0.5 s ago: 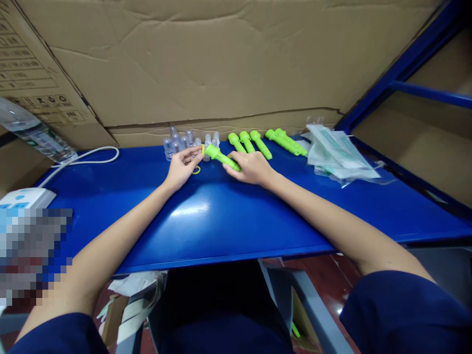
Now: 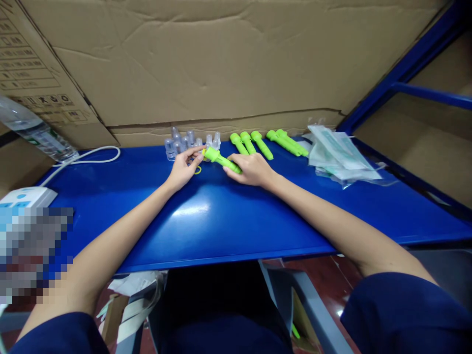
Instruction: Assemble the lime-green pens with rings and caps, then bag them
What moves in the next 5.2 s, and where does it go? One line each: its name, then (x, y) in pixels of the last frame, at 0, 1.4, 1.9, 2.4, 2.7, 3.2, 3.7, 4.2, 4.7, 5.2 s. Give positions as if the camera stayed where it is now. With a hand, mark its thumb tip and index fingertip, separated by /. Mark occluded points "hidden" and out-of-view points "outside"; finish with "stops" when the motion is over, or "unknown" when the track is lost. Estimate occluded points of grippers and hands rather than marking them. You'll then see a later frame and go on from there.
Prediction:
lime-green pen barrel: (223, 161) (228, 170) stops
yellow ring: (204, 153) (212, 154) (214, 156) (214, 156) (214, 155) (216, 155) (216, 154) (222, 150) (225, 147) (225, 147)
left hand: (208, 156)/(207, 148) (217, 166)/(211, 158) (216, 167)/(213, 158) (213, 162)/(211, 154) (214, 162)/(212, 154) (213, 163)/(215, 155) (211, 163)/(218, 160) (215, 161)/(215, 149) (218, 166)/(222, 145) (218, 166)/(222, 147)
right hand: (225, 168)/(228, 165) (223, 174)/(217, 147) (224, 179)/(211, 153) (219, 176)/(214, 152) (216, 174)/(218, 157) (215, 174)/(222, 160) (215, 172)/(222, 160) (218, 169)/(224, 149) (219, 163)/(227, 141) (219, 163)/(227, 144)

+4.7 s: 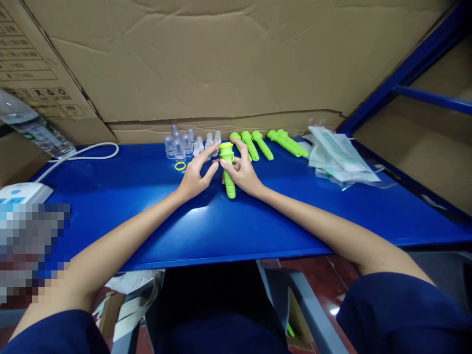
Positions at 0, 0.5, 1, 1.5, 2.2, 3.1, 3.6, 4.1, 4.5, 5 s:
lime-green pen barrel: (229, 171) (231, 171) (232, 171) (232, 172) (237, 165) (235, 169) (234, 170) (233, 174) stops
yellow ring: (226, 146) (227, 145) (228, 145) (227, 147) (236, 145) (231, 149) (228, 150) (227, 155) stops
left hand: (219, 165)/(223, 143) (219, 165)/(223, 145) (224, 170)/(225, 147) (223, 171)/(223, 153) (230, 175)/(234, 168) (225, 172)/(230, 151) (224, 170)/(223, 156) (223, 169)/(220, 158) (224, 169)/(219, 159) (224, 170)/(219, 162)
right hand: (220, 161)/(228, 139) (220, 161)/(228, 143) (221, 161)/(232, 149) (221, 162)/(235, 155) (229, 151)/(240, 143) (223, 160)/(234, 152) (222, 162)/(234, 150) (221, 166)/(232, 156) (218, 169)/(231, 150) (219, 170)/(225, 154)

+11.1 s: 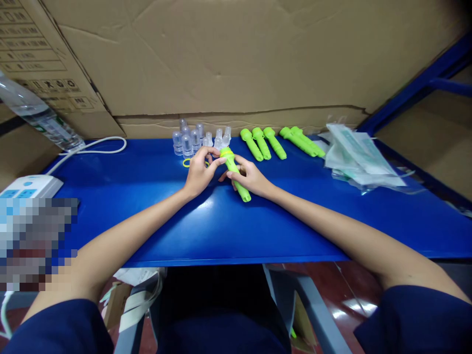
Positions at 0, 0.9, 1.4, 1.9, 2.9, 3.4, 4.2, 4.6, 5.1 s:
right hand: (224, 174)/(221, 159) (224, 174)/(221, 158) (224, 174)/(222, 155) (225, 171)/(228, 144) (227, 171)/(227, 141) (226, 170)/(230, 150) (225, 170)/(233, 149) (226, 166)/(229, 146) (223, 173)/(234, 149)

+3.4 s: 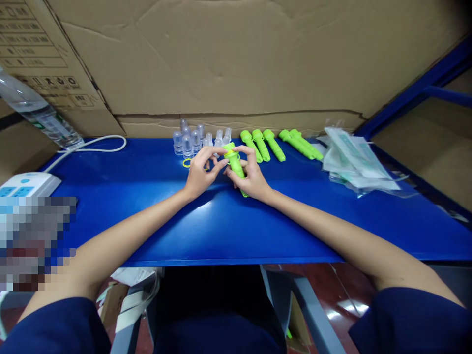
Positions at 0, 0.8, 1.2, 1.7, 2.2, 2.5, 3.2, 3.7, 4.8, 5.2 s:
left hand: (229, 161)/(227, 155) (228, 160)/(224, 155) (226, 157)/(224, 153) (227, 158)/(221, 153) (228, 160)/(221, 155) (229, 160)/(221, 159) (221, 156)/(216, 152) (222, 156)/(218, 155) stops
right hand: (226, 171)/(230, 152) (225, 171)/(233, 150) (226, 167)/(229, 147) (223, 174)/(234, 150) (226, 175)/(233, 153) (226, 175)/(233, 153) (228, 165)/(225, 149) (227, 168)/(224, 151) (228, 167)/(223, 155) (223, 173)/(223, 161)

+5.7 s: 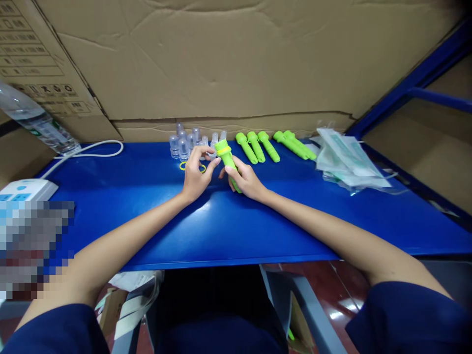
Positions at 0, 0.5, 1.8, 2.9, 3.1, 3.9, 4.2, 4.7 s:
right hand: (225, 167)/(219, 161) (219, 179)/(224, 172) (230, 164)/(219, 152) (231, 163)/(218, 163) (231, 164)/(219, 163) (231, 165)/(218, 166) (230, 165)/(219, 167) (220, 172)/(228, 157)

